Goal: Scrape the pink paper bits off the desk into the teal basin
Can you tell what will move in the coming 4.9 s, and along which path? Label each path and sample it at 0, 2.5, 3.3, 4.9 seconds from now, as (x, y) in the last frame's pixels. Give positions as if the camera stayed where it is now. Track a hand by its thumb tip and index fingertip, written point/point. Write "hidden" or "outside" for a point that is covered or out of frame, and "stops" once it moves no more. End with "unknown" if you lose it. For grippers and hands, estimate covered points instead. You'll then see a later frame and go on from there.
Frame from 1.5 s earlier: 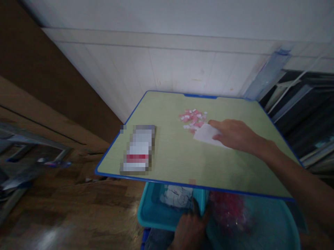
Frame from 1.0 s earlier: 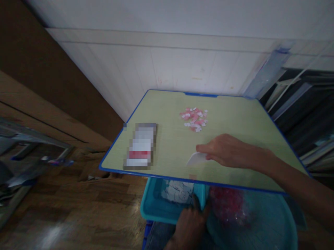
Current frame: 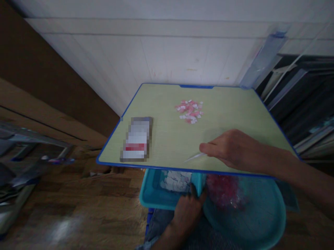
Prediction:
white plastic scraper: (194, 157) (214, 141) (214, 141) (183, 100)
left hand: (198, 203)/(206, 190) (198, 204)/(201, 204) (195, 204)/(206, 189) unknown
right hand: (210, 153)/(207, 158) (179, 189)/(176, 185) (231, 189)/(227, 194) (192, 99)/(188, 102)

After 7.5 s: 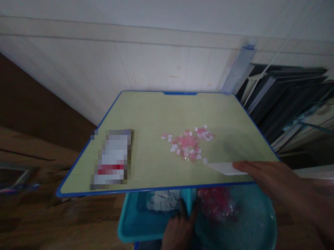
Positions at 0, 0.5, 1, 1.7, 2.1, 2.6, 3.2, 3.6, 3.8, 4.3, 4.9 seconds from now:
white plastic scraper: hidden (210, 162) (223, 166) (233, 152) (234, 160) (235, 170) (223, 157) (185, 176) (181, 169) (192, 157) (188, 147)

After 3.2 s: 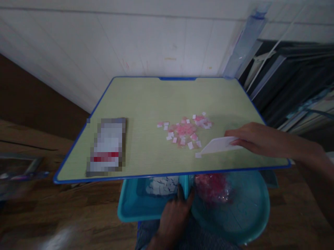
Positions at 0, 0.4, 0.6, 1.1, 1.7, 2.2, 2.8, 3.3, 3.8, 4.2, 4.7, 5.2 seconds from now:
white plastic scraper: (220, 144) (179, 163) (176, 157) (187, 145) (183, 135) (187, 146) (185, 149) (182, 121) (178, 127) (176, 142) (178, 147) (181, 146)
right hand: (232, 144)/(228, 148) (198, 158)/(192, 163) (195, 153)/(185, 157) (197, 146)/(183, 138) (190, 136)/(169, 120) (201, 144)/(174, 128) (196, 148)/(176, 130) (185, 117)/(169, 105) (181, 123)/(164, 114) (181, 135)/(159, 124) (189, 147)/(164, 133) (196, 144)/(168, 129)

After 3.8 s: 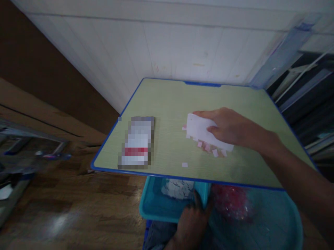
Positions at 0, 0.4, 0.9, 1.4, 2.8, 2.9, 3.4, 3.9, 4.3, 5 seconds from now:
white plastic scraper: (208, 132) (206, 147) (211, 152) (214, 152) (201, 172) (198, 179) (209, 124) (177, 112) (186, 146) (211, 146)
right hand: (212, 129)/(194, 117) (213, 140)/(191, 127) (222, 154)/(197, 136) (230, 152)/(203, 133) (216, 175)/(193, 157) (215, 182)/(190, 164) (216, 120)/(204, 106) (187, 110)/(185, 114) (197, 133)/(190, 140) (224, 144)/(208, 140)

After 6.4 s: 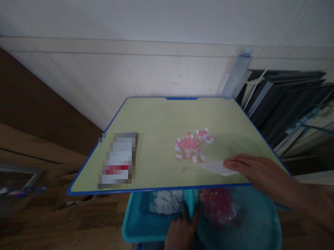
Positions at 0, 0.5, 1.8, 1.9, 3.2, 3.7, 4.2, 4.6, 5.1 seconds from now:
white plastic scraper: (220, 167) (193, 174) (209, 171) (205, 168) (211, 158) (215, 164) (211, 157) (218, 173) (191, 187)
right hand: (246, 170)/(224, 168) (209, 177)/(198, 177) (223, 170)/(212, 171) (221, 168)/(209, 169) (234, 160)/(212, 154) (238, 168)/(215, 158) (237, 161)/(214, 155) (241, 174)/(216, 169) (212, 183)/(191, 182)

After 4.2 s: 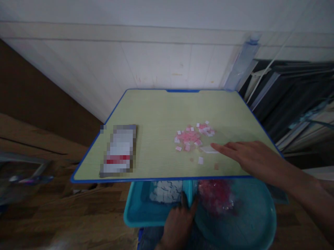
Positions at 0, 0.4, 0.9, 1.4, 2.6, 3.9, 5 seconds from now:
white plastic scraper: (211, 149) (217, 165) (190, 177) (170, 173) (213, 151) (190, 160) (187, 158)
right hand: (238, 154)/(214, 147) (241, 167)/(216, 161) (211, 175)/(191, 173) (194, 174)/(169, 167) (232, 151)/(214, 151) (210, 157)/(198, 162) (204, 154)/(196, 160)

